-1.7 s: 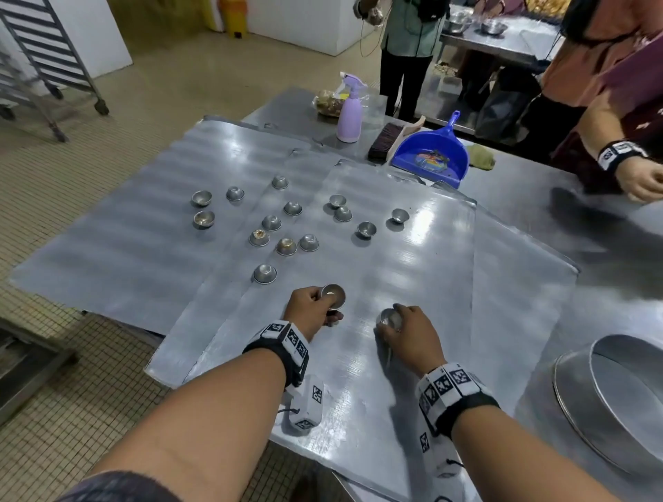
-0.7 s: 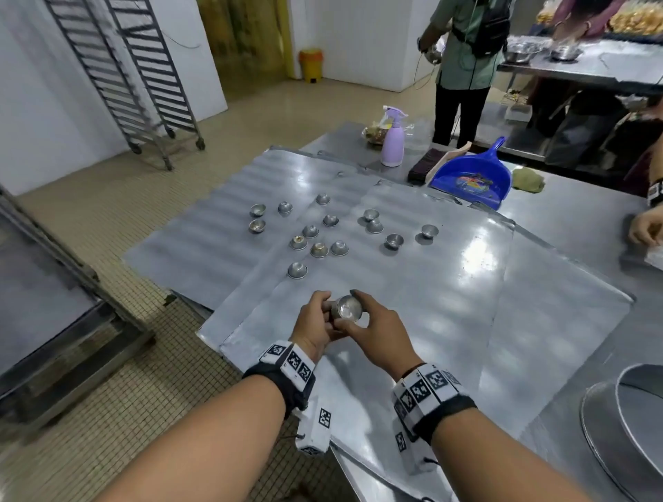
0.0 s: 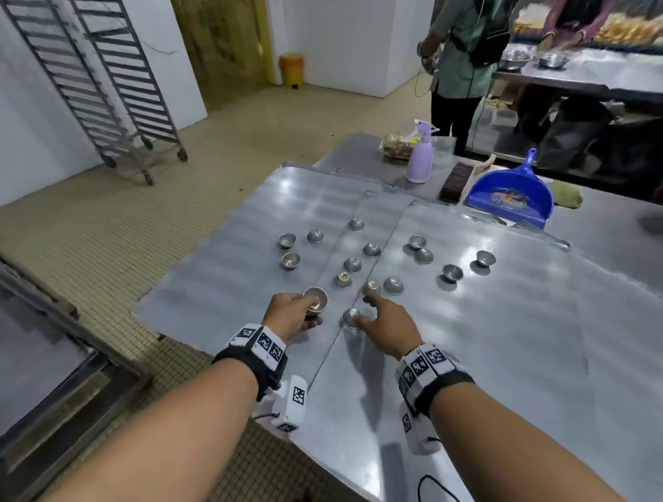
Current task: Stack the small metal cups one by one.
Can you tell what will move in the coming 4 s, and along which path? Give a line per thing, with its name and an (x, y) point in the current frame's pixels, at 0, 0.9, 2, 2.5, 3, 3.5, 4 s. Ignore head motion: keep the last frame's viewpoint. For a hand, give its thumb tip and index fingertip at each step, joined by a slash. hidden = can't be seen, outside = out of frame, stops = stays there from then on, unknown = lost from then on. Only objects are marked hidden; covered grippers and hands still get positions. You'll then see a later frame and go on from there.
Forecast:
stack of small metal cups: (316, 300) (321, 303) (329, 316) (334, 291) (329, 299) stops
small metal cup: (352, 318) (367, 324) (386, 334) (345, 290) hidden hidden hidden
left hand: (314, 302)/(316, 307) (320, 303)/(319, 304) (328, 318)/(328, 324) (329, 283)/(337, 291) (332, 299)/(330, 307) (328, 305)/(328, 311) (327, 303)/(328, 310)
right hand: (355, 316)/(363, 298) (362, 326)/(370, 334) (373, 344)/(383, 322) (334, 298)/(349, 275) (378, 293)/(383, 284) (370, 293)/(368, 286) (373, 300)/(380, 285)

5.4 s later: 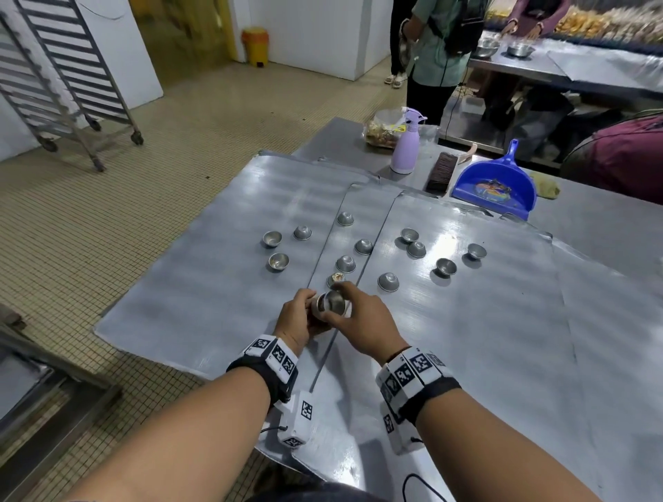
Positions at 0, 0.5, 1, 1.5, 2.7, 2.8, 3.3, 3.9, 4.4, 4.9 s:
stack of small metal cups: (321, 306) (322, 307) (322, 309) (322, 308) (316, 303) (313, 303) (276, 302) (263, 299) stops
small metal cup: (388, 282) (388, 282) (388, 282) (388, 288) (334, 299) (325, 300) hidden hidden hidden hidden
left hand: (314, 293)/(328, 304) (324, 294)/(327, 305) (324, 312)/(326, 318) (324, 310)/(323, 319) (311, 292)/(321, 300) (305, 287)/(321, 298) (281, 292)/(283, 305) (268, 297)/(261, 297) (255, 259)/(253, 259) (270, 256)/(267, 257)
right hand: (321, 313)/(332, 286) (337, 311)/(345, 297) (386, 287)/(393, 265) (383, 294)/(388, 280) (321, 311)/(332, 285) (314, 311)/(324, 286) (305, 300)/(313, 286) (332, 283)/(338, 271) (330, 283)/(339, 277) (323, 290)/(332, 279)

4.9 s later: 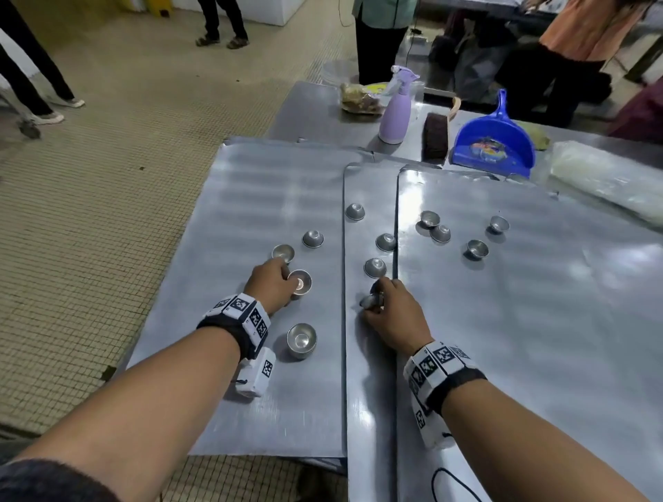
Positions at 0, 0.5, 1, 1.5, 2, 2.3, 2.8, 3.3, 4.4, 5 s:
small metal cup: (372, 301) (372, 309) (369, 306) (275, 280) (258, 255) hidden hidden hidden hidden hidden
small metal cup: (299, 283) (260, 287) (249, 306) (256, 278) (252, 259) (244, 258) (232, 269) (243, 264) (297, 262) (303, 268)
left hand: (291, 280)/(287, 281) (259, 294)/(266, 289) (247, 315)/(256, 307) (248, 282)/(263, 275) (248, 257)/(260, 260) (241, 262)/(248, 258) (225, 274)/(235, 268) (240, 266)/(248, 264) (293, 264)/(298, 265) (303, 271)/(304, 272)
right hand: (367, 309)/(373, 294) (364, 313)/(366, 291) (357, 323)/(363, 304) (259, 296)/(272, 265) (239, 270)/(258, 238) (274, 246)/(286, 230) (279, 266)/(275, 239) (279, 264)/(290, 247) (372, 271)/(373, 272) (356, 284)/(362, 276)

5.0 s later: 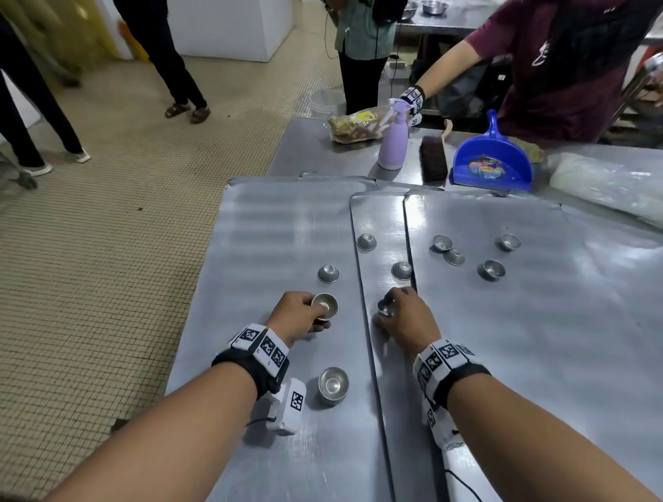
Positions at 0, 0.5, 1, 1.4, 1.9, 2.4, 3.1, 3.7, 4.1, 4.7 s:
small metal cup: (324, 306) (318, 313) (310, 296) (291, 296) (281, 310) (281, 312) (282, 315) (317, 286) (328, 290) (336, 287)
small metal cup: (386, 306) (387, 312) (329, 287) (301, 292) hidden hidden hidden hidden hidden hidden
small metal cup: (328, 273) (328, 273) (328, 273) (328, 273) (328, 273) (325, 279) (336, 304) (332, 281) hidden hidden
left hand: (326, 311)/(326, 311) (316, 318)/(321, 315) (306, 297)/(313, 301) (284, 284)/(298, 292) (280, 314)/(286, 316) (280, 315)/(286, 316) (281, 316)/(286, 318) (311, 276)/(318, 284) (326, 282)/(331, 289) (335, 292)/(338, 292)
right hand: (379, 318)/(385, 308) (378, 323)/(383, 312) (314, 303)/(325, 274) (292, 309)/(305, 276) (329, 276)/(333, 261) (324, 283)/(330, 279) (327, 312)/(335, 295) (317, 296)/(330, 267) (331, 298)/(347, 271) (406, 278)/(412, 268)

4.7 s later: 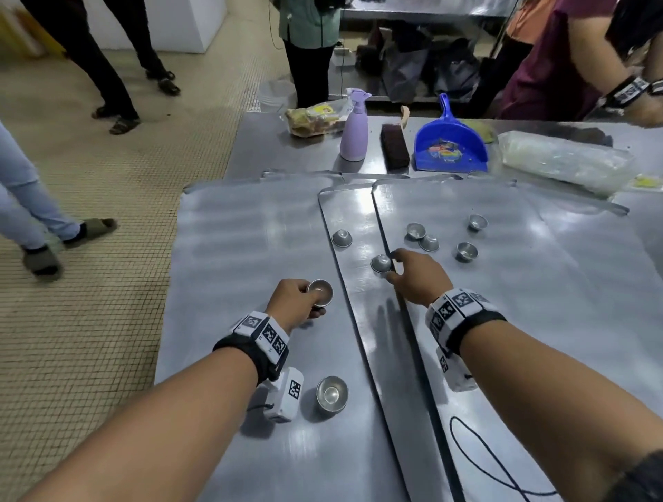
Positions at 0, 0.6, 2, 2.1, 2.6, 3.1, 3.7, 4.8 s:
small metal cup: (319, 292) (318, 296) (318, 294) (319, 292) (305, 288) (300, 289) (300, 290) (297, 300)
small metal cup: (381, 264) (375, 267) (357, 278) (346, 277) (314, 281) hidden hidden hidden
small metal cup: (342, 239) (342, 239) (342, 239) (342, 239) (342, 239) (342, 239) (342, 242) (343, 278)
left hand: (319, 296)/(322, 296) (317, 298)/(320, 299) (317, 296)/(321, 297) (318, 290)/(321, 293) (305, 278)/(312, 285) (299, 289)/(302, 296) (300, 289)/(302, 295) (299, 299)/(299, 304)
right hand: (389, 272)/(392, 261) (379, 267)/(380, 263) (348, 293)/(353, 272) (336, 291)/(342, 264) (309, 297)/(318, 265) (340, 236)/(345, 225) (342, 246)/(343, 234) (334, 291)/(334, 270)

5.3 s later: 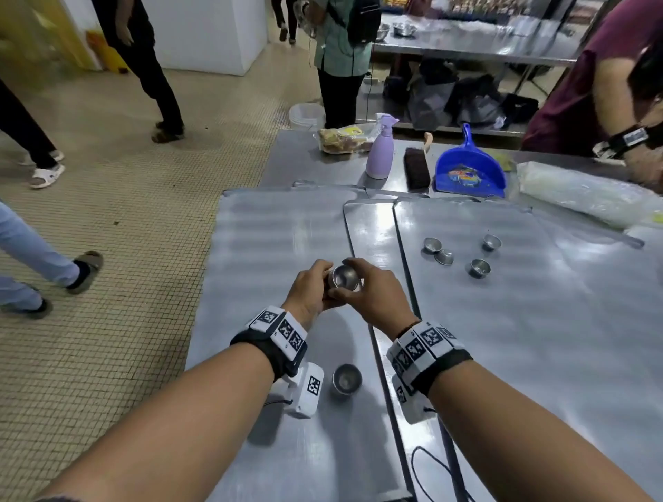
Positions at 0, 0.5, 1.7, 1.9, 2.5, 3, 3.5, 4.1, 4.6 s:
small metal cup: (335, 281) (396, 275) (451, 318) (453, 317) (461, 301) (442, 303) stops
small metal cup: (480, 268) (480, 268) (493, 299) (494, 309) (471, 297) hidden hidden hidden hidden
small metal cup: (443, 257) (443, 257) (443, 257) (443, 257) (443, 257) (443, 257) (440, 259) (479, 278) (490, 307)
left hand: (329, 265)/(343, 278) (397, 281)/(396, 281) (452, 323)/(449, 317) (454, 322)/(453, 316) (453, 293)/(469, 300) (442, 302)/(445, 304) (439, 305)/(441, 304) (441, 302)/(440, 303) (445, 303)/(447, 304)
right hand: (330, 290)/(344, 260) (452, 283)/(455, 279) (490, 311)/(484, 293) (491, 319)/(483, 297) (467, 312)/(462, 281) (463, 270)/(462, 256) (442, 267)/(444, 258) (473, 289)/(474, 282) (488, 316)/(493, 307)

